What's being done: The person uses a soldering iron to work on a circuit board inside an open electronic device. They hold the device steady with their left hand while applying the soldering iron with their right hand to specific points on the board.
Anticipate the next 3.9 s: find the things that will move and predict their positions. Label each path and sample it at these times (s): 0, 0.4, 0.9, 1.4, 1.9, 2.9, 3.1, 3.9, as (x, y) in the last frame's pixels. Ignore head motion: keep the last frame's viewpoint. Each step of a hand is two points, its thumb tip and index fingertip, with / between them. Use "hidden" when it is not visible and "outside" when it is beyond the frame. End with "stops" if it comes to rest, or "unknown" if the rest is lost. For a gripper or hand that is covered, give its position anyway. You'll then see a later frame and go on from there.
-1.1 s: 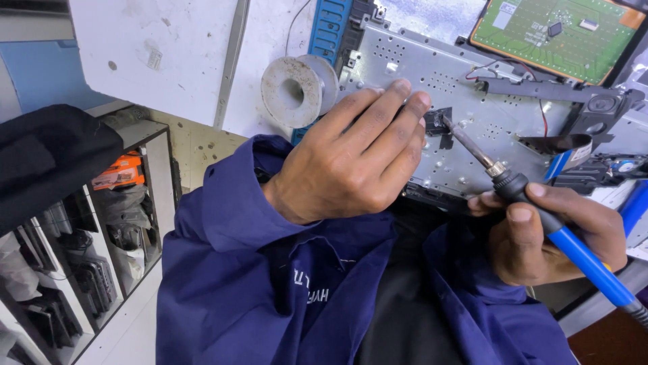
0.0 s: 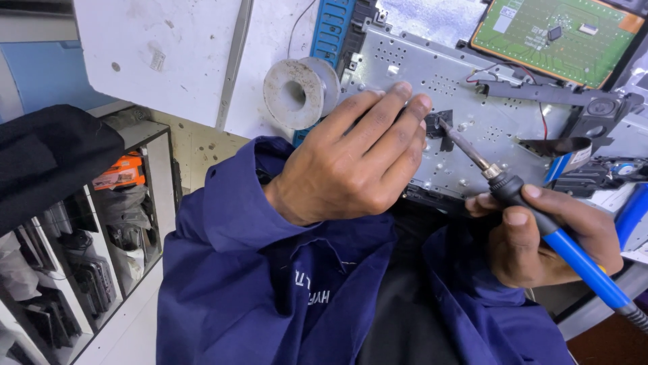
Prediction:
blue-handled soldering iron: (542, 223) (546, 223) (550, 219) (560, 233) (504, 360) (206, 21) (197, 43) (197, 43)
flat black plastic piece: (434, 125) (438, 126) (447, 130) (458, 157) (438, 199) (438, 199) (438, 199) (438, 172)
left hand: (427, 129)/(419, 124) (429, 130)/(420, 127) (433, 132)/(421, 136) (433, 153)/(430, 147) outside (149, 24)/outside (292, 171)/(327, 157) (420, 155)/(433, 151)
right hand: (523, 205)/(536, 188) (525, 204)/(535, 185) (526, 201)/(535, 188) (544, 208)/(554, 203) (492, 348)/(500, 261) (627, 319)/outside outside (623, 225)/outside

